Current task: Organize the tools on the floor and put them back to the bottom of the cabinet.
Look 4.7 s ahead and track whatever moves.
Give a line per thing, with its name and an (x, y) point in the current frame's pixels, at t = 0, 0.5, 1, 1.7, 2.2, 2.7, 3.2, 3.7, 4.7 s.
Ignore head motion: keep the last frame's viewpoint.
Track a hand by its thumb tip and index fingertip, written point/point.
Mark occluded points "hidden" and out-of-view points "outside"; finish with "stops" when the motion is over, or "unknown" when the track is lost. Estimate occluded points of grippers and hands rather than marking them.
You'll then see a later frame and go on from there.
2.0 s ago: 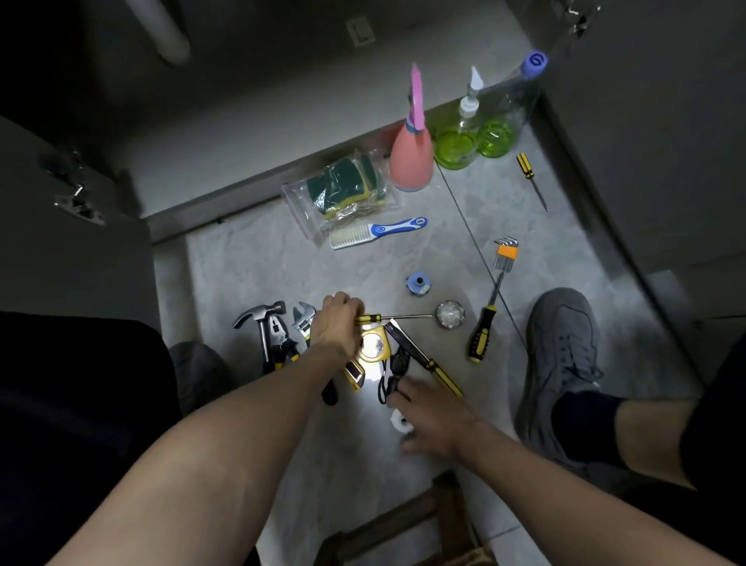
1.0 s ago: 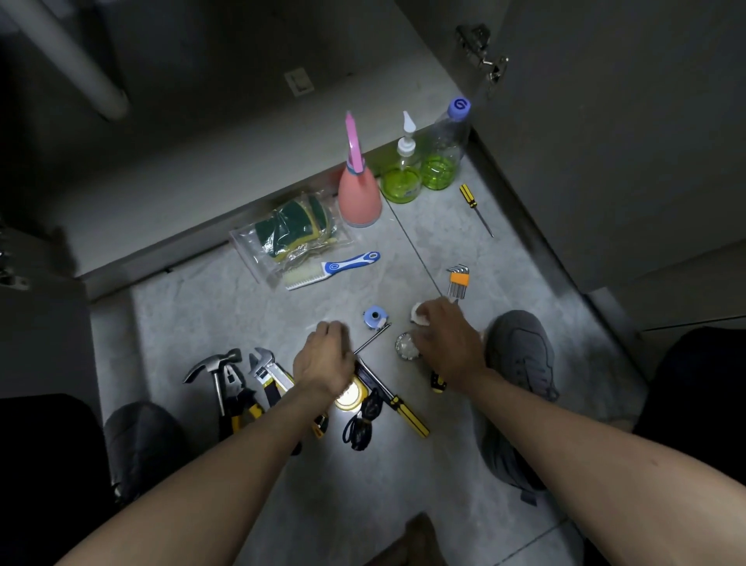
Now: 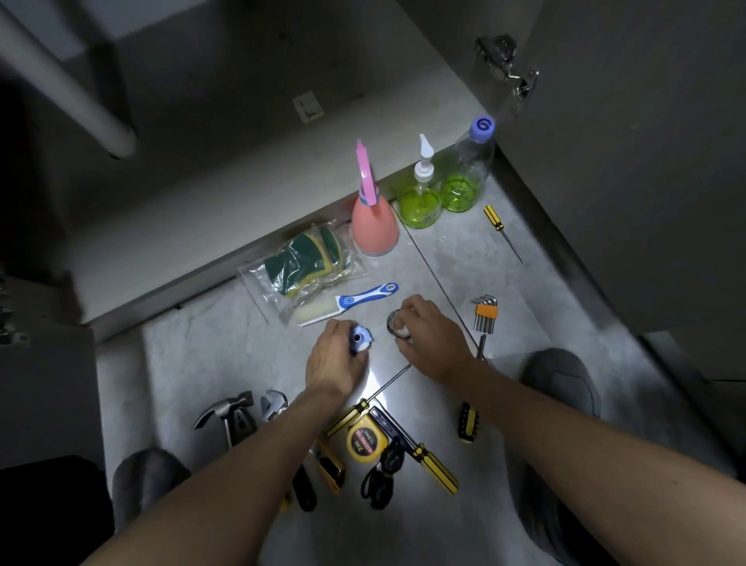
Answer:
white thread tape roll: (439, 345) (436, 341) (357, 319) (389, 302) stops
blue thread tape roll: (360, 338) (344, 333) (329, 336) (356, 322) (373, 312) stops
yellow-labelled electrical tape roll: (399, 324) (393, 317) (409, 301) (431, 280) (431, 288) stops
yellow Phillips screwdriver: (366, 403) (366, 403) (366, 403) (366, 403) (366, 403) (348, 427) (371, 412) (390, 409) (390, 409)
yellow flathead screwdriver: (416, 449) (416, 449) (416, 449) (416, 449) (416, 449) (392, 432) (432, 446) (448, 436) (335, 425)
left hand: (361, 344)/(358, 326) (345, 341)/(345, 324) (330, 346)/(327, 331) (358, 330)/(354, 319) (378, 321)/(370, 309) (353, 422)/(337, 418) (389, 426)/(367, 425) (366, 420)/(355, 429) (295, 437)/(291, 436)
right hand: (402, 335)/(402, 323) (430, 354)/(432, 331) (372, 330)/(355, 311) (438, 274)/(433, 273) (441, 287)/(441, 292) (389, 450)/(399, 442) (428, 476)/(436, 460) (434, 459)/(452, 450) (333, 440)/(345, 428)

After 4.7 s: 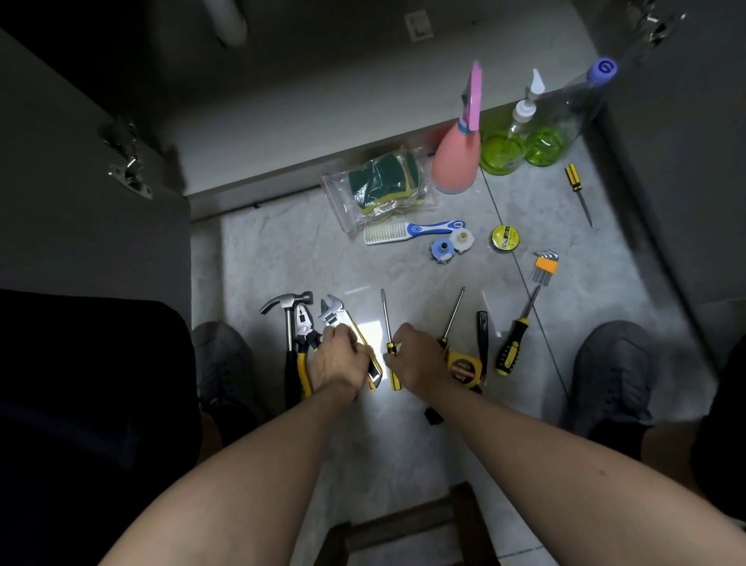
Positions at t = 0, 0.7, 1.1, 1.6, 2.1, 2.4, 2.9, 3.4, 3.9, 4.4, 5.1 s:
yellow Phillips screwdriver: (446, 333) (446, 332) (429, 344) (422, 339) stops
black-and-yellow grip screwdriver: (522, 322) (524, 323) (524, 325) (425, 318) (403, 338) (401, 340) (407, 343) stops
yellow tape measure: (464, 370) (464, 370) (464, 370) (464, 370) (464, 370) (464, 370) (461, 367) (526, 349) (535, 345) stops
bundled black cable: (435, 414) (435, 414) (435, 414) (435, 414) (435, 414) (435, 414) (435, 414) (492, 406) (456, 391) (392, 391) (394, 389)
black voltage tester pen: (483, 338) (483, 338) (483, 338) (483, 338) (483, 338) (483, 338) (483, 338) (483, 338) (518, 362) (487, 326) (450, 353)
yellow utility knife: (359, 345) (359, 345) (359, 345) (359, 345) (371, 335) (369, 337) (362, 325) (383, 353) stops
left hand: (357, 343)/(353, 342) (449, 340)/(435, 341) (433, 343)/(422, 360) (364, 348)/(348, 346) (371, 352)/(360, 351) (372, 350)/(359, 349) (385, 344)/(380, 341) (471, 407)/(470, 394) (439, 396)/(436, 381) (396, 389)/(384, 390) (399, 393)/(390, 388)
right hand: (389, 353)/(399, 346) (513, 341)/(526, 351) (504, 345)/(513, 354) (422, 342)/(434, 351) (404, 360)/(413, 367) (404, 361)/(415, 371) (465, 392)/(467, 355) (518, 359)/(543, 350) (479, 323)/(489, 307) (468, 317)/(472, 313) (444, 363)/(456, 369)

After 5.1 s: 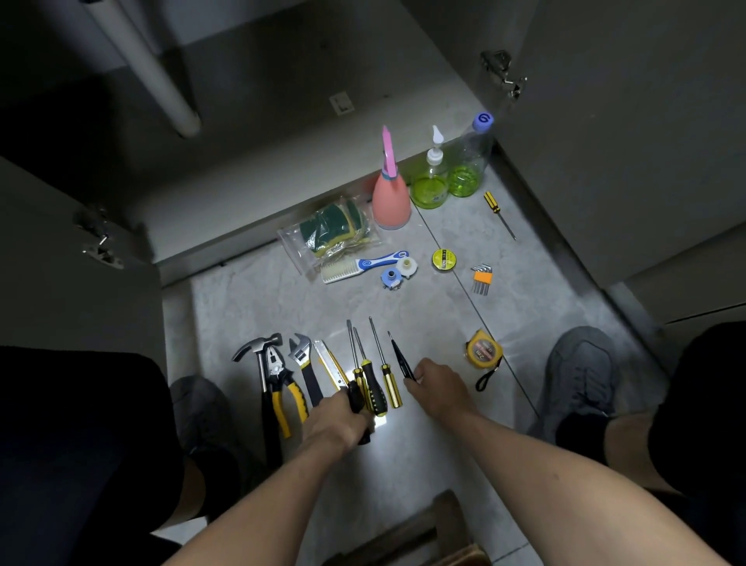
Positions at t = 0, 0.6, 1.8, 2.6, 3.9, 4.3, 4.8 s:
yellow-labelled electrical tape roll: (443, 259) (443, 259) (443, 259) (443, 259) (441, 267) (475, 324) (469, 332)
yellow tape measure: (484, 350) (478, 350) (445, 372) stops
bundled black cable: (357, 403) (419, 342) (420, 299) (446, 284) (468, 251) stops
hex key set in orange holder: (483, 278) (483, 278) (484, 274) (436, 324) stops
left hand: (367, 410)/(358, 407) (425, 354)/(405, 360) (414, 309)/(413, 300) (447, 292)/(438, 292) (406, 277)/(406, 270) (432, 330)/(442, 315) (424, 321)/(430, 305)
right hand: (407, 377)/(419, 381) (474, 369)/(488, 338) (478, 278)/(497, 276) (480, 301)/(488, 318) (447, 277)/(444, 260) (468, 334)/(473, 315) (496, 224)/(508, 215)

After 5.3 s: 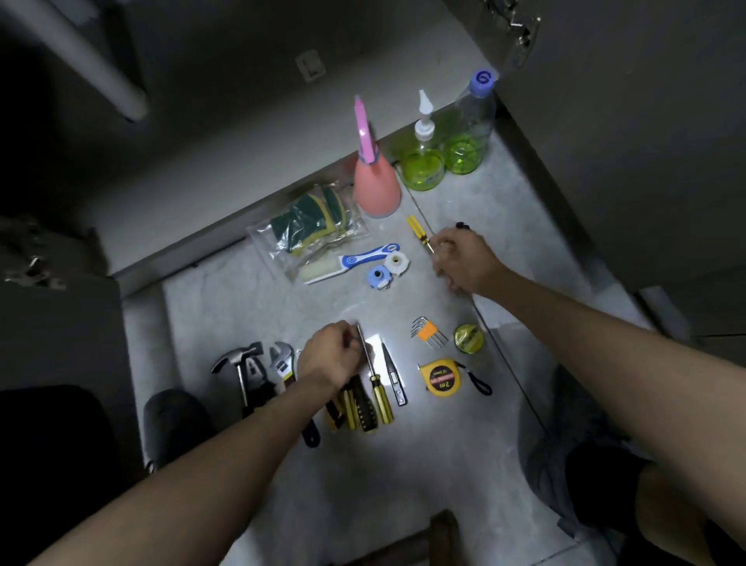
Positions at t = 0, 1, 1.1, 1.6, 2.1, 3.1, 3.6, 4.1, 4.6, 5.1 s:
small yellow screwdriver: (427, 242) (404, 377) (405, 377) (399, 373) (394, 368) (383, 385) (383, 385) hidden hidden hidden
yellow utility knife: (331, 408) (310, 368) (311, 368) (329, 362) (328, 374) (334, 369) (328, 378) stops
pink spray bottle: (375, 183) (375, 183) (375, 183) (375, 183) (375, 183) (375, 183) (375, 183) (380, 186) (382, 186) (371, 161)
green soap pump bottle: (422, 163) (422, 163) (422, 163) (422, 163) (422, 163) (422, 163) (422, 163) (421, 162) (416, 169) (434, 140)
left hand: (352, 340)/(357, 342) (343, 389)/(339, 397) (343, 390)/(338, 399) (335, 383)/(329, 391) (329, 387)/(316, 400) (321, 381)/(313, 388) (315, 199)/(310, 212) (387, 126)/(362, 127) (378, 138)/(363, 139) (355, 97)/(350, 94)
right hand: (440, 256)/(432, 255) (411, 368)/(416, 351) (411, 368)/(421, 362) (411, 383)/(422, 379) (401, 387)/(410, 384) (387, 362)/(403, 378) (437, 153)/(450, 163) (426, 101)/(422, 76) (422, 118)/(416, 108) (422, 57)/(419, 58)

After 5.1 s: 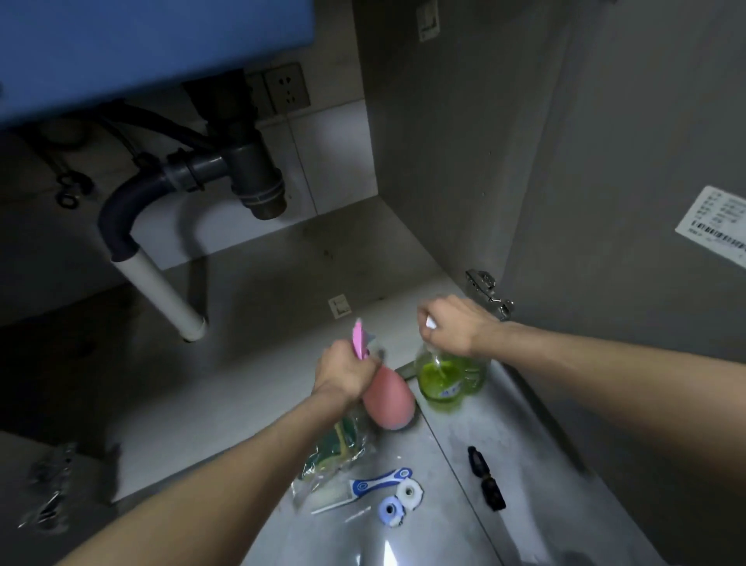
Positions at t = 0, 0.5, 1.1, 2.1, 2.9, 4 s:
pink spray bottle: (386, 394) (356, 331) (360, 319) (408, 251) stops
green soap pump bottle: (441, 375) (413, 325) (415, 327) (431, 283) stops
clear bottle with purple cap: (472, 376) (472, 376) (472, 376) (472, 376) (466, 369) (443, 311)
bagged green-yellow sponge: (325, 450) (325, 450) (325, 450) (325, 450) (324, 438) (322, 428)
left hand: (375, 354)/(370, 347) (346, 299)/(343, 288) (376, 324)/(351, 305) (401, 266)/(404, 246) (361, 430)/(360, 411) (329, 446)/(324, 400)
right hand: (427, 329)/(425, 329) (399, 289)/(410, 282) (405, 337)/(419, 295) (420, 283)/(449, 269) (468, 347)/(468, 339) (417, 291)/(414, 255)

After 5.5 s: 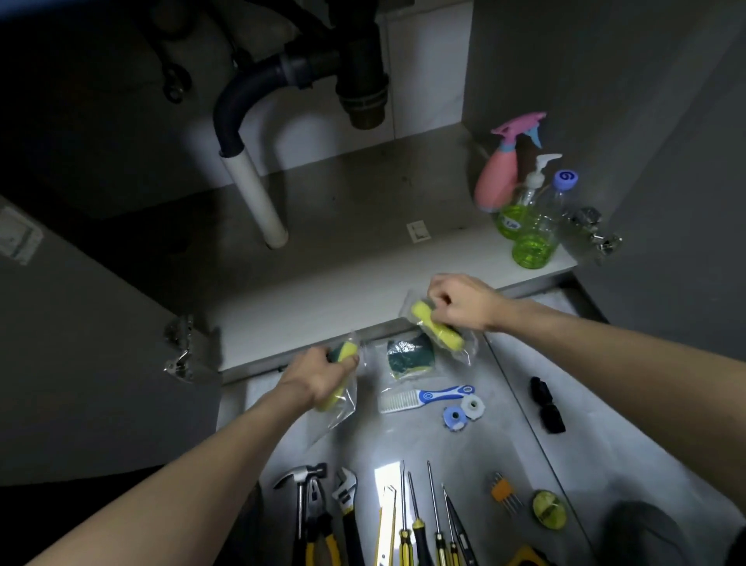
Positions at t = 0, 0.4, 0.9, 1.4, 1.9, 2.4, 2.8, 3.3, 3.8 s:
bagged green-yellow sponge: (337, 373) (373, 286) (444, 217) (396, 227) (439, 211) (459, 205) stops
bagged green-yellow sponge: (437, 326) (450, 245) (487, 236) (456, 225) (480, 244) (486, 248) (490, 253) stops
bagged green-yellow sponge: (410, 356) (410, 356) (410, 356) (410, 356) (410, 356) (410, 356) (410, 356) (410, 360) (465, 340)
left hand: (357, 354)/(339, 367) (387, 259)/(362, 268) (453, 195)/(437, 206) (406, 208)/(380, 205) (445, 189)/(425, 197) (472, 214)/(463, 214) (439, 241)/(445, 232) (393, 397)/(397, 385) (417, 406)/(418, 381)
right hand: (437, 316)/(450, 313) (453, 266)/(467, 257) (482, 267)/(484, 263) (446, 241)/(459, 223) (487, 279)/(488, 248) (489, 279)/(491, 254) (458, 311)/(448, 308) (432, 371)/(417, 347) (471, 360)/(475, 334)

